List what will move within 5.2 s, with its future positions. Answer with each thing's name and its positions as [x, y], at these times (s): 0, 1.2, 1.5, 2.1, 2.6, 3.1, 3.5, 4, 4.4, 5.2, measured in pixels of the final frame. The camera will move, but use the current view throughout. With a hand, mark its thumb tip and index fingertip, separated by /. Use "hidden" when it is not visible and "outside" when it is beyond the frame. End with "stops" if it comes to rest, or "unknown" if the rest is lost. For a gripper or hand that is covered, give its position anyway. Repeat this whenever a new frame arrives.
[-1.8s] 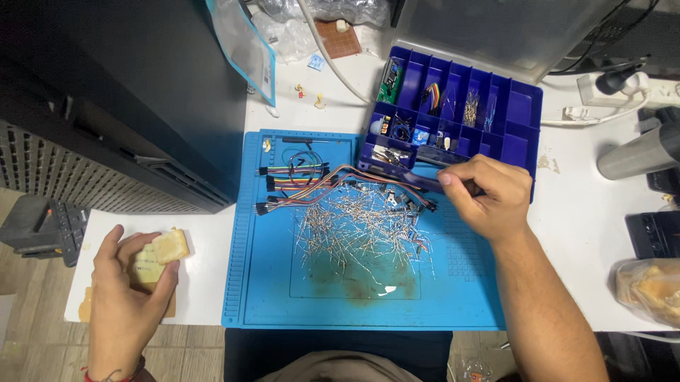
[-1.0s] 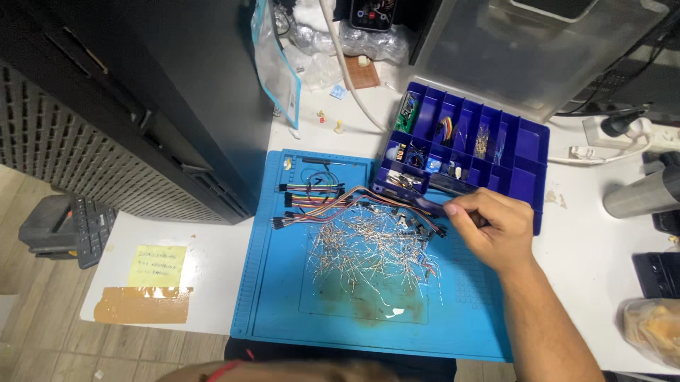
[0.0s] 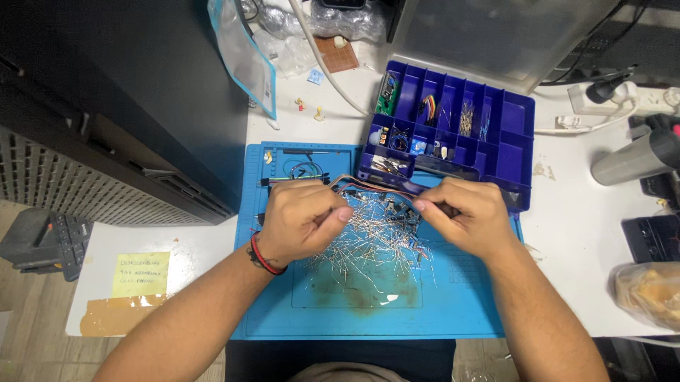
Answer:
left hand: [348, 206]/[344, 219] [282, 205]/[332, 218] [290, 208]/[334, 220] [308, 212]/[339, 225] [320, 222]/[341, 229] [325, 220]/[342, 229] [380, 239]/[377, 211] [372, 219]/[377, 219] [377, 223]/[385, 218] [376, 221]/[386, 215]
right hand: [417, 198]/[421, 209] [368, 246]/[367, 244] [352, 276]/[354, 276] [343, 271]/[352, 273] [349, 274]/[357, 274] [348, 271]/[356, 271] [380, 226]/[382, 221] [382, 220]/[384, 217] stops

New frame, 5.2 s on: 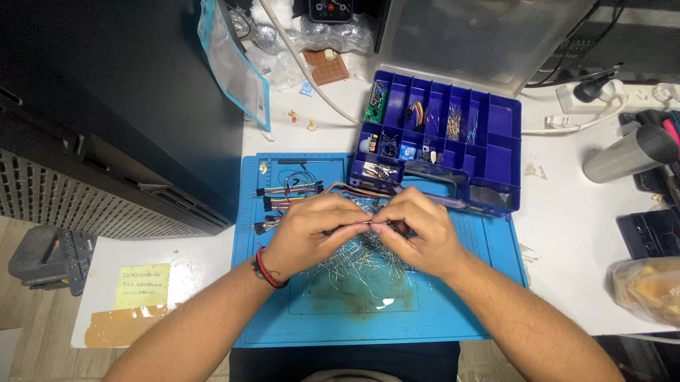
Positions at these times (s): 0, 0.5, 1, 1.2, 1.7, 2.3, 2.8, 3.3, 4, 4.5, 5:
left hand: [366, 225]/[375, 218] [364, 225]/[374, 224] [365, 228]/[364, 219] [365, 227]/[358, 220] [367, 228]/[361, 226] [363, 224]/[373, 224] [364, 225]/[373, 221] [365, 223]/[372, 219] [362, 222]/[366, 218] stops

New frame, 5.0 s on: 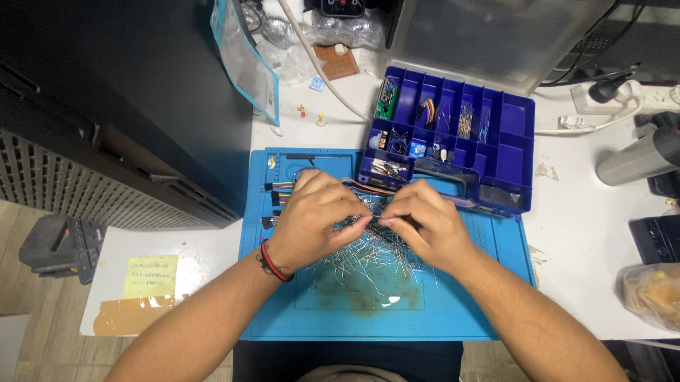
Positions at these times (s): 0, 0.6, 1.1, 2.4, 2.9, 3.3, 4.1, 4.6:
right hand: [382, 216]/[382, 214] [381, 218]/[379, 217] [381, 217]/[380, 213] [382, 215]/[377, 215] [381, 216]/[374, 216] [382, 215]/[376, 214] [373, 232]/[375, 190] [371, 232]/[371, 192]

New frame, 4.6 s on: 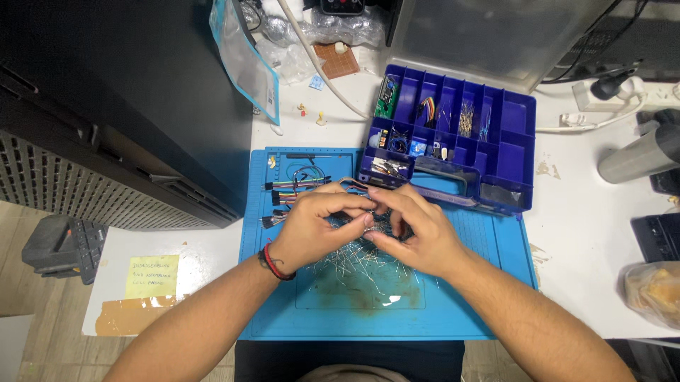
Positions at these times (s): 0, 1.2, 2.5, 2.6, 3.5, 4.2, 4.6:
small resistor with wire leads: [373, 212] [379, 218] [380, 226] [380, 226] [446, 162] hidden hidden
left hand: [369, 218]/[376, 206] [370, 218]/[378, 214] [372, 225]/[375, 224] [372, 225]/[376, 225] [360, 199]/[362, 196] [361, 205]/[363, 202] [362, 203]/[358, 205]
right hand: [371, 232]/[371, 192] [380, 218]/[383, 218] [382, 224]/[385, 227] [382, 225]/[385, 226] [451, 160]/[453, 162] [467, 120]/[464, 109] [431, 162]/[457, 164]

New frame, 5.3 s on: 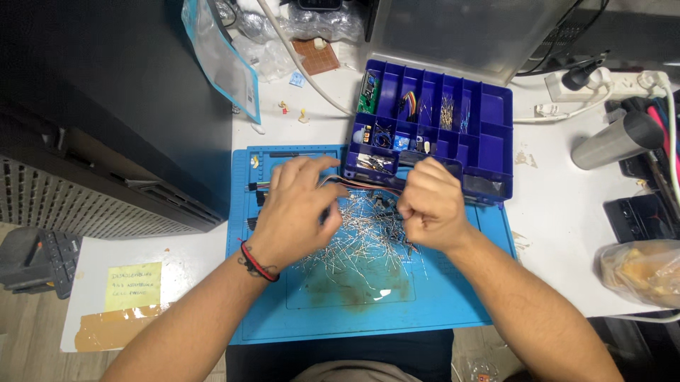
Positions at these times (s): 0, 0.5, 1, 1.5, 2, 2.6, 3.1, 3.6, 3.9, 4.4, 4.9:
left hand: [331, 202]/[341, 195] [341, 216]/[336, 212] [342, 210]/[339, 205] [342, 216]/[337, 214] [349, 209]/[340, 209] [353, 205]/[353, 202] [358, 208]/[361, 208] [357, 213]/[361, 210] [357, 216]/[363, 212] [356, 215]/[359, 212] [351, 212]/[352, 210]
right hand: [413, 199]/[408, 220] [411, 186]/[398, 210] [412, 184]/[396, 207] [414, 183]/[396, 207] [408, 183]/[389, 203] [363, 208]/[362, 198] [362, 209]/[366, 208] [364, 210]/[369, 210] [363, 214]/[368, 215] [366, 211]/[368, 212] [370, 205]/[370, 205]

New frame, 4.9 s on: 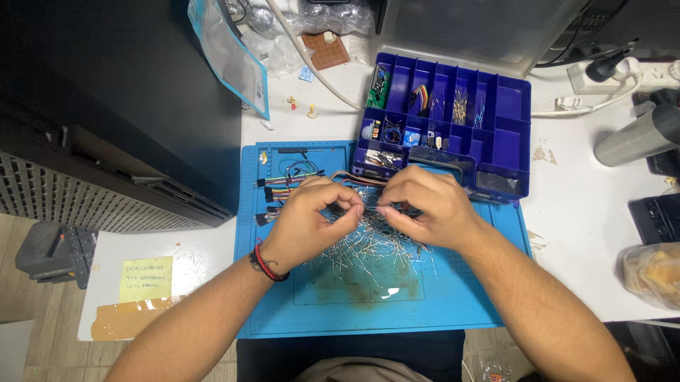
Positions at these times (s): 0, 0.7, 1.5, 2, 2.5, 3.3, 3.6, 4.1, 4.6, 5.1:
left hand: [360, 209]/[360, 208] [363, 213]/[363, 211] [362, 208]/[363, 204] [363, 212]/[373, 205] [363, 212]/[372, 206] [364, 212]/[372, 203] [365, 210]/[370, 200] [363, 205]/[371, 198] [365, 207]/[373, 203] [363, 207]/[376, 202]

